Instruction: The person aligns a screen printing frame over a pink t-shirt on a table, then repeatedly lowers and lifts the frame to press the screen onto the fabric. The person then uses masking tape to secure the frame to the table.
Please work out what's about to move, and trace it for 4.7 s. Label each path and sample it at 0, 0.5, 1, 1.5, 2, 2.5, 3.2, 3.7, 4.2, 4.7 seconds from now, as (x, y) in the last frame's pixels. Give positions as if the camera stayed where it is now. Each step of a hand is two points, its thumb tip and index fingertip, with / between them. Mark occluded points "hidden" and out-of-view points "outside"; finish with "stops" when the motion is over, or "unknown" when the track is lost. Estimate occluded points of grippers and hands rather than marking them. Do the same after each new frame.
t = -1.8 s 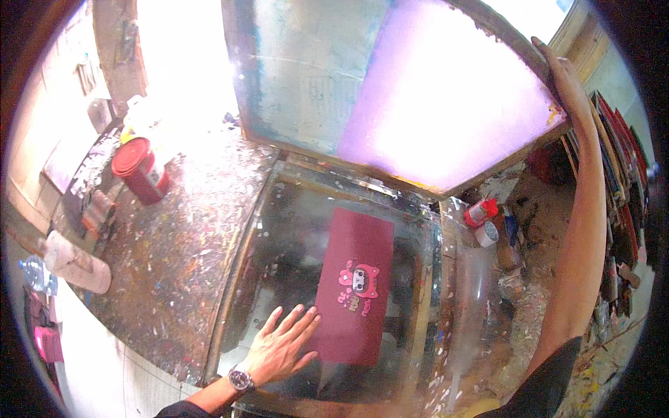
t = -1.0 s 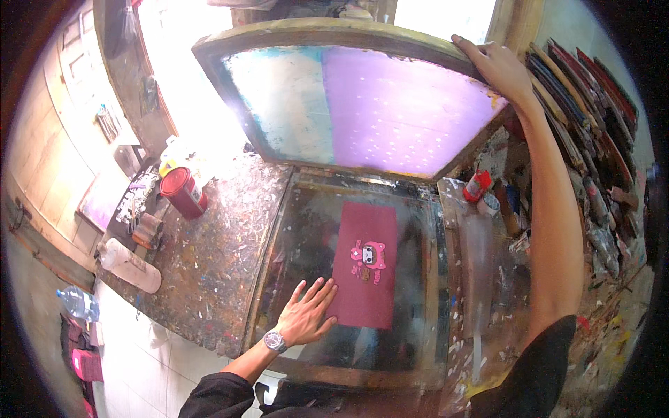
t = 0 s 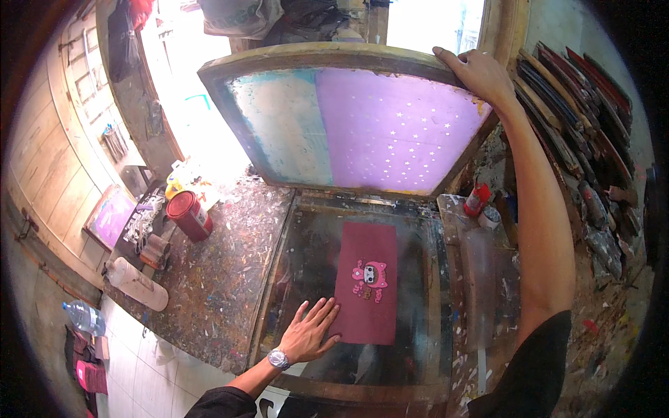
wooden screen printing frame: (348, 125) (350, 124) (347, 126) (323, 165) (332, 287) (331, 286) (333, 295) (339, 294) (343, 291) (326, 260)
pink fabric piece with cartoon print: (367, 282) (368, 282) (368, 284) (361, 284) hidden hidden hidden hidden hidden (362, 334)
left hand: (339, 337)/(337, 306) (340, 338)/(338, 307) (340, 339)/(338, 308) (335, 338)/(333, 307) (335, 338)/(330, 310) (332, 354)/(329, 327) (329, 296)/(352, 309) (390, 289)/(397, 314) (315, 306)/(324, 299) (326, 336)/(325, 314)
right hand: (435, 51)/(459, 67) (435, 51)/(460, 66) (434, 54)/(456, 64) (448, 136)/(469, 132) (381, 379)/(410, 363) (383, 380)/(412, 363) (381, 384)/(409, 369) (378, 382)/(406, 368) (372, 380)/(398, 365) (416, 317)/(461, 289)

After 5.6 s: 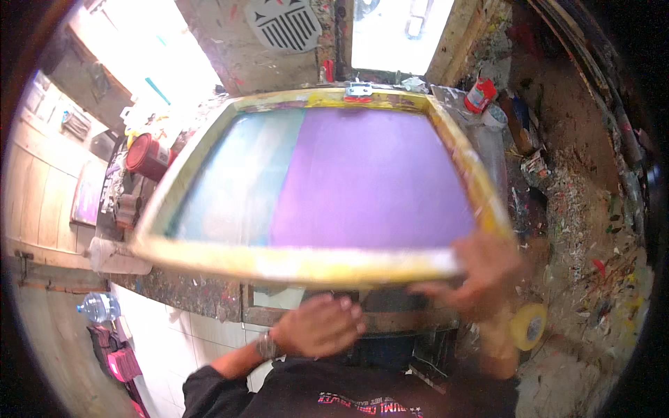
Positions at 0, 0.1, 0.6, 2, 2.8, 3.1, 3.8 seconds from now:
wooden screen printing frame: (324, 180) (334, 196) (332, 196) (326, 198) (288, 104) (288, 63) (317, 170)
left hand: (342, 327)/(355, 308) (344, 329)/(357, 309) (371, 229)/(377, 184) (329, 258)/(325, 190) (331, 253)/(335, 210) (331, 255)/(332, 209) (339, 320)/(352, 303)
right hand: (412, 285)/(457, 253) (390, 304)/(419, 285) (377, 305)/(405, 287) (384, 300)/(412, 281) (479, 113)/(518, 118) (485, 32)/(527, 69) (421, 269)/(469, 227)

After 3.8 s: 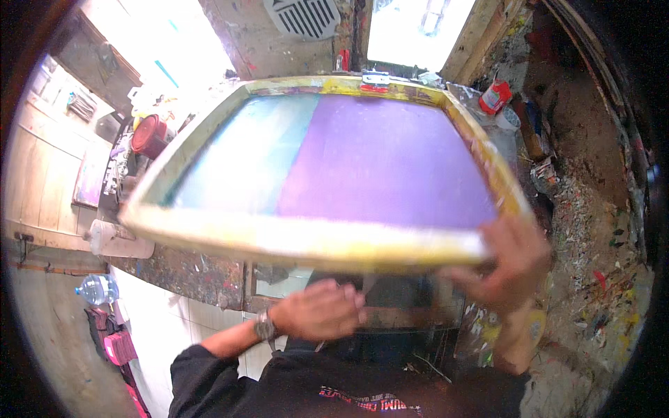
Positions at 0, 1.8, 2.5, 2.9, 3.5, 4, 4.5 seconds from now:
wooden screen printing frame: (332, 165) (339, 195) stops
left hand: (343, 318)/(358, 301) (383, 242)/(402, 206) (340, 274)/(349, 206) (344, 266)/(347, 207) (368, 145)/(357, 114) (360, 151)/(358, 131) (355, 340)/(363, 326)
right hand: (433, 272)/(481, 232) (383, 306)/(412, 286) (382, 304)/(412, 284) (384, 301)/(414, 281) (382, 299)/(412, 282) (382, 305)/(412, 286) (387, 299)/(416, 280)

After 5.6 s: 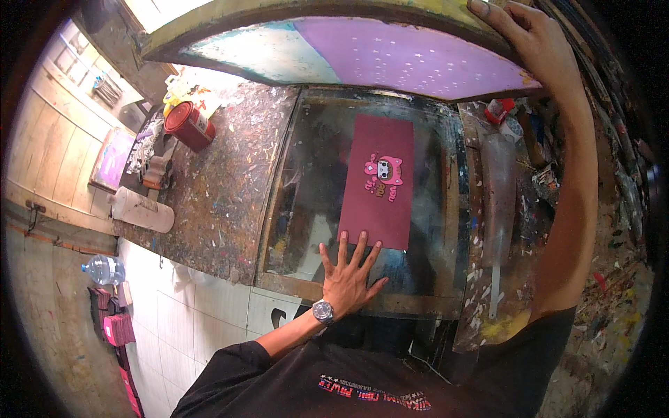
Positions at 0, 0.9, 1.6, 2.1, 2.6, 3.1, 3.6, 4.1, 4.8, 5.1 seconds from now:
wooden screen printing frame: (350, 50) (352, 184) (353, 190) (353, 193) (357, 208) (354, 219) (361, 197) (362, 193) (365, 190) (368, 175)
left hand: (385, 281)/(378, 243) (347, 283)/(347, 251) (352, 169)/(375, 197) (361, 108)/(380, 137) (372, 102)/(389, 132) (354, 103)/(383, 109) (426, 110)/(437, 145) (434, 134)/(436, 161) (421, 192)/(433, 174) (315, 308)/(326, 299)
right hand: (472, 6)/(509, 38) (392, 285)/(417, 268) (394, 294)/(422, 277) (393, 300)/(422, 282) (400, 310)/(428, 290) (401, 322)/(427, 292) (389, 304)/(412, 288) (389, 300)/(407, 286) (389, 293)/(408, 280) (398, 285)/(431, 262)

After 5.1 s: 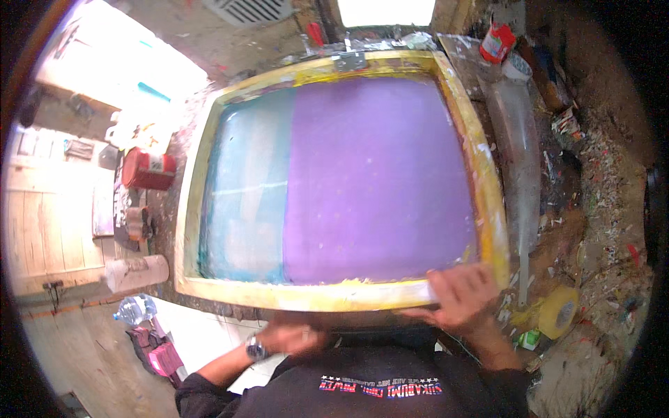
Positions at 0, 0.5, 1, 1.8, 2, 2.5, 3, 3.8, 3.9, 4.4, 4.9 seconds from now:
wooden screen printing frame: (334, 183) (214, 49) (216, 33) (330, 186) (327, 186) (339, 185) (337, 183) (333, 188) (333, 189) (324, 185) (210, 54)
left hand: (319, 337)/(328, 328) (340, 232)/(332, 179) unknown
right hand: (400, 311)/(435, 277) outside unknown

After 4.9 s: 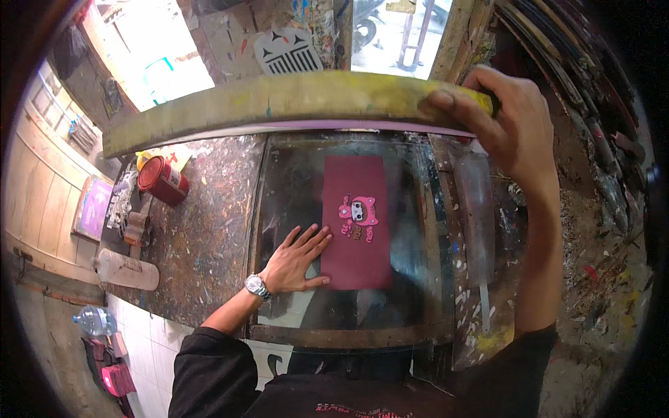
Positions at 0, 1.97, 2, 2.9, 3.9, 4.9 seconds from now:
wooden screen printing frame: (308, 110) (335, 232) (335, 233) (328, 242) (328, 240) (292, 127)
left hand: (329, 279)/(328, 235) (400, 236)/(409, 265) (399, 235)/(409, 265) (391, 151)/(398, 176) (324, 158)/(337, 170) (332, 287)/(327, 247)
right hand: (442, 100)/(475, 98) (368, 329)/(392, 313) (368, 329)/(392, 313) (378, 342)/(396, 321) (381, 339)/(405, 314) (438, 123)/(475, 115)

